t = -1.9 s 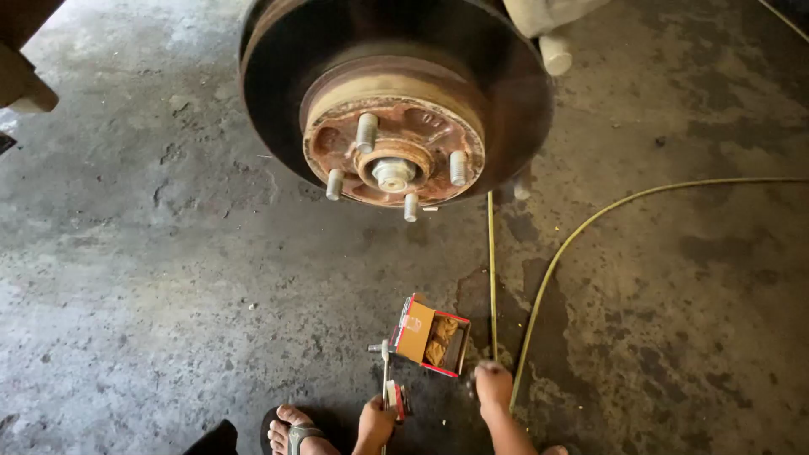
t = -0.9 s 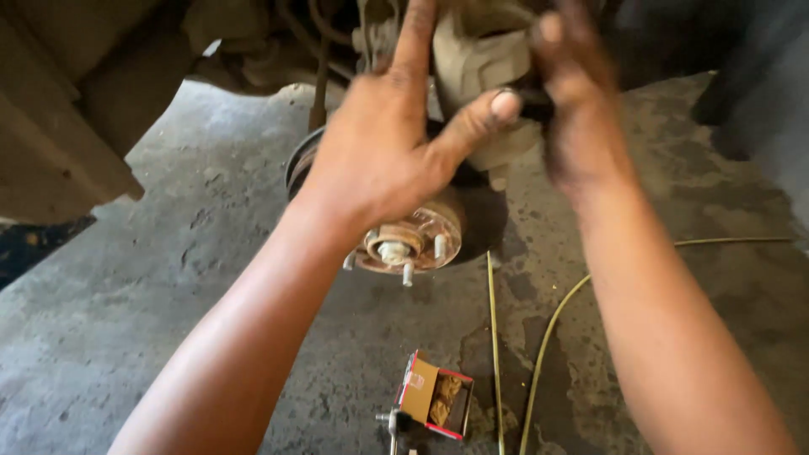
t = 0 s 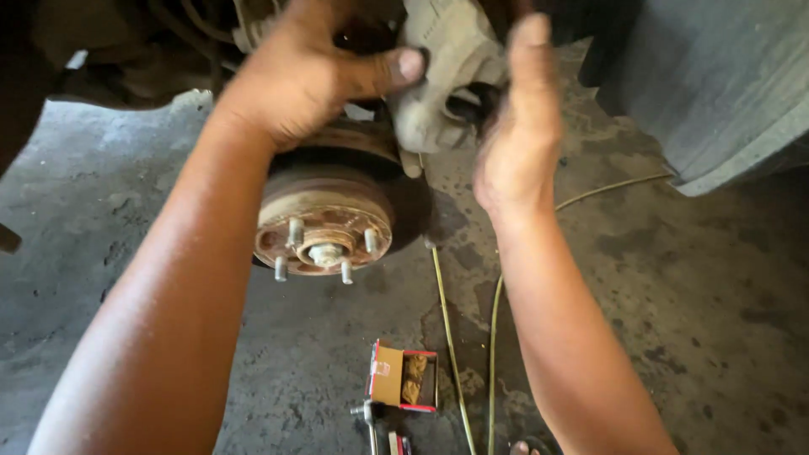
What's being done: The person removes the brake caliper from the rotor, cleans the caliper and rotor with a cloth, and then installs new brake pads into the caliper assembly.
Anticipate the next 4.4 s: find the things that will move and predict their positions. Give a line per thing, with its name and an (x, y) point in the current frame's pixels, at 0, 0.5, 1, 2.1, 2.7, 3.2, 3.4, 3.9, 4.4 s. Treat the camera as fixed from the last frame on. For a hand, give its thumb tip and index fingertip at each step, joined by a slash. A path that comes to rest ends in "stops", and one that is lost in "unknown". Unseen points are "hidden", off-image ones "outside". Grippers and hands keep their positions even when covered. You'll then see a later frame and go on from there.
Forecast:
grey metal brake caliper: (449, 70) (438, 77) (471, 109) (471, 96) (462, 78) (468, 77) (473, 81) (469, 112) (473, 109)
left hand: (421, 61)/(413, 8) (408, 60)/(388, 63) (402, 103)/(406, 106) (392, 94)/(401, 82) (377, 98)/(395, 85) (381, 99)/(402, 79) (392, 84)/(393, 83) (411, 95)/(398, 97) (417, 100)/(405, 97)
right hand: (521, 26)/outside (450, 24)/(475, 49) (515, 98)/(518, 101) (511, 65)/(515, 70) (493, 52)/(490, 42) (512, 51)/(515, 59) (516, 42)/(504, 32) (501, 89)/(490, 67) (497, 88)/(498, 70)

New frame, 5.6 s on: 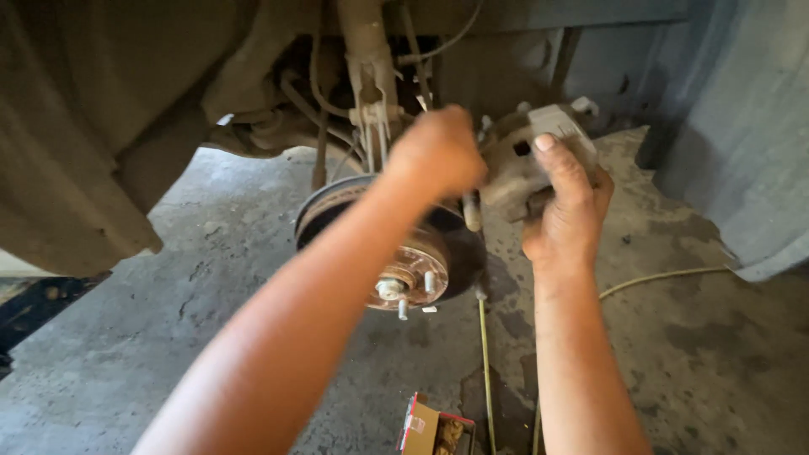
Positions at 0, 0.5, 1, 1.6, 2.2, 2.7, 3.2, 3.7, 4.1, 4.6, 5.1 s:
grey metal brake caliper: (531, 158) (536, 164) (530, 172) (533, 162) (518, 125) (531, 121) (503, 190) (501, 204) (496, 211) (497, 214) (493, 200)
left hand: (475, 154)/(462, 156) (488, 147)/(471, 154) (472, 173)/(499, 114) (464, 158)/(464, 159) (452, 169)/(458, 136) (453, 123)/(475, 93) (476, 121)/(471, 128) (484, 127)/(471, 133) (484, 148)/(485, 148) (493, 162)/(492, 160) (477, 158)/(462, 149)
right hand: (532, 126)/(548, 140) (554, 145)/(552, 133) (558, 160)/(552, 146) (556, 160)/(562, 150) (513, 105)/(524, 96) (562, 111)/(560, 96) (535, 176)/(510, 165) (516, 200)/(496, 193) (505, 203)/(502, 207) (517, 194)/(512, 182) (486, 224)/(485, 242)

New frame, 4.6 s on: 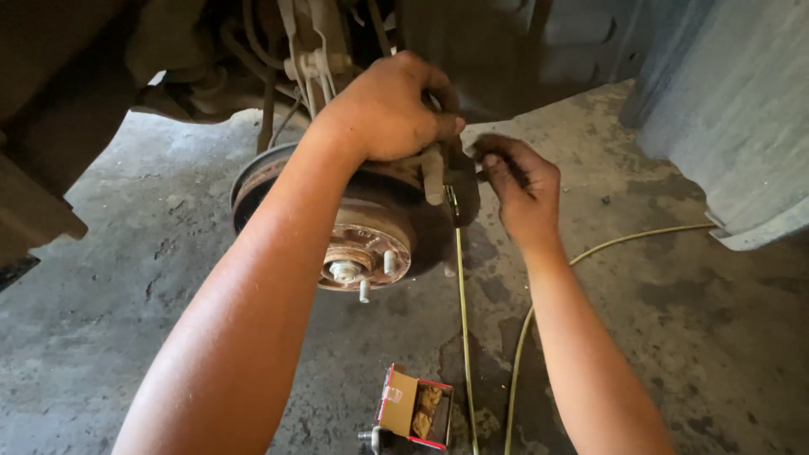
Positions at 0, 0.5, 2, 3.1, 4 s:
grey metal brake caliper: (463, 183) (457, 167) (456, 164) stops
left hand: (455, 123)/(455, 120) (434, 118)/(418, 108) (436, 128)/(412, 107) stops
right hand: (485, 159)/(480, 146) (450, 196)/(451, 215) (444, 174)/(428, 190) (445, 190)/(424, 181) (437, 205)/(423, 189)

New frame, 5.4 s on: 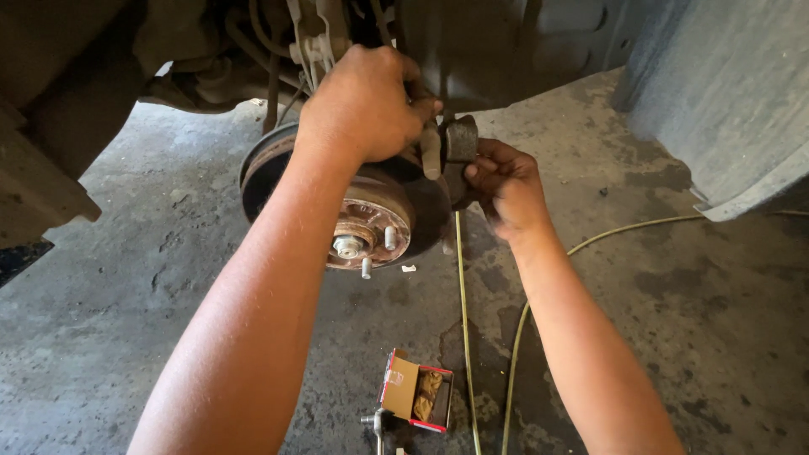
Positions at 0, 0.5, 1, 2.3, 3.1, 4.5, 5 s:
grey metal brake caliper: (453, 142) (459, 162) (460, 164) (455, 149) (463, 168) stops
worn brake pad: (463, 154) (510, 199) (463, 348) (444, 364) stops
brake pad wrapped in brown paper: (427, 396) (427, 396) (427, 396) (427, 396) (431, 388) (366, 332) (391, 346)
left hand: (437, 107)/(414, 94) (436, 106)/(406, 85) (439, 107)/(415, 97) (432, 107)/(408, 96) (442, 108)/(419, 90) (369, 319)/(378, 328) (396, 353)/(390, 351)
right hand: (465, 170)/(461, 149) (518, 200)/(526, 198) (469, 344)/(472, 341) (435, 189)/(426, 175) (415, 403)/(429, 394) (393, 343)/(383, 336) (390, 348)/(389, 333)

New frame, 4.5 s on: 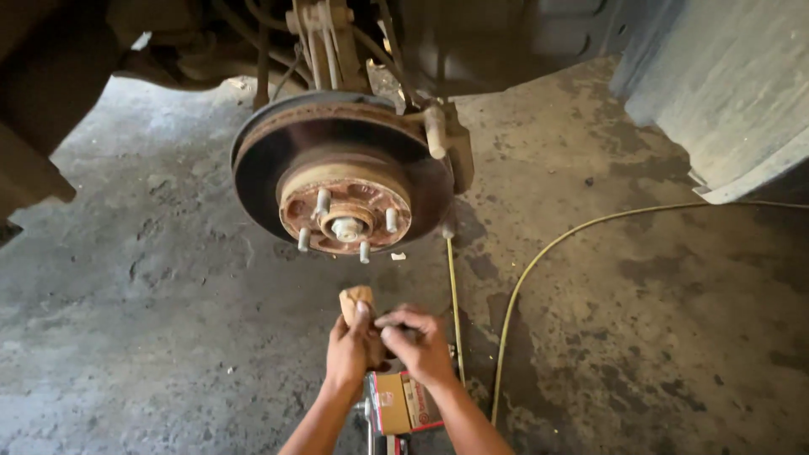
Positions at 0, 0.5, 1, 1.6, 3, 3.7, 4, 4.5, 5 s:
brake pad wrapped in brown paper: (360, 318) (386, 332) (399, 330) (433, 331) (412, 341) (399, 334) (390, 346) (382, 360) (385, 347)
brown rubber band: hidden hidden (397, 330) (432, 331) (413, 337) (397, 331) (372, 326) (354, 331) (346, 331)
left hand: (365, 305)/(373, 314) (391, 339)/(384, 338) (397, 342)/(397, 324) (416, 344)/(422, 326) (400, 342)/(390, 340) (381, 344)/(375, 324) (352, 318)/(346, 310) (328, 314)/(333, 306) (325, 311)/(333, 303)
right hand: (389, 329)/(379, 322) (386, 333)/(384, 319) (417, 315)/(410, 299) (448, 308)/(419, 306) (422, 310)/(408, 318) (403, 345)/(390, 326) (398, 362)/(382, 340) (395, 382)/(384, 345) (399, 361)/(388, 334)

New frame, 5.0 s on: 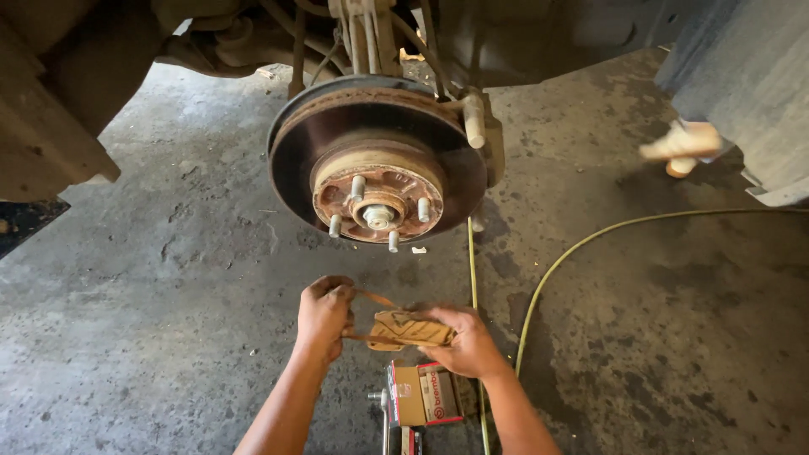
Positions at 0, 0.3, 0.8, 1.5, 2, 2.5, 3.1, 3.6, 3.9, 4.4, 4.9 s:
brake pad wrapped in brown paper: (410, 331) (452, 296) (486, 372) (476, 406) (482, 411) (482, 411) (482, 411) (482, 411) (482, 410) (491, 366) (363, 300)
brown rubber band: (368, 316) (341, 332) (377, 309) (385, 317) (388, 309) (411, 315) (580, 267) (511, 325) (504, 352) (493, 400) (493, 400)
left hand: (348, 294)/(356, 287) (341, 285)/(353, 305) (383, 312)/(380, 329) (387, 317)/(389, 319) (388, 307)/(385, 311) (388, 302)/(386, 316) (382, 298)/(386, 284) (385, 310)/(379, 297) (390, 325)/(390, 321) (403, 344)/(404, 343) (381, 310)/(393, 297)
right hand: (419, 348)/(410, 321) (453, 316)/(463, 288) (487, 370)/(493, 376) (488, 408)/(494, 410) (468, 311)/(470, 302) (442, 313)/(439, 302) (555, 271)/(573, 234) (509, 329)/(506, 313) (487, 410)/(489, 377) (508, 363)/(501, 354) (398, 320)/(396, 306)

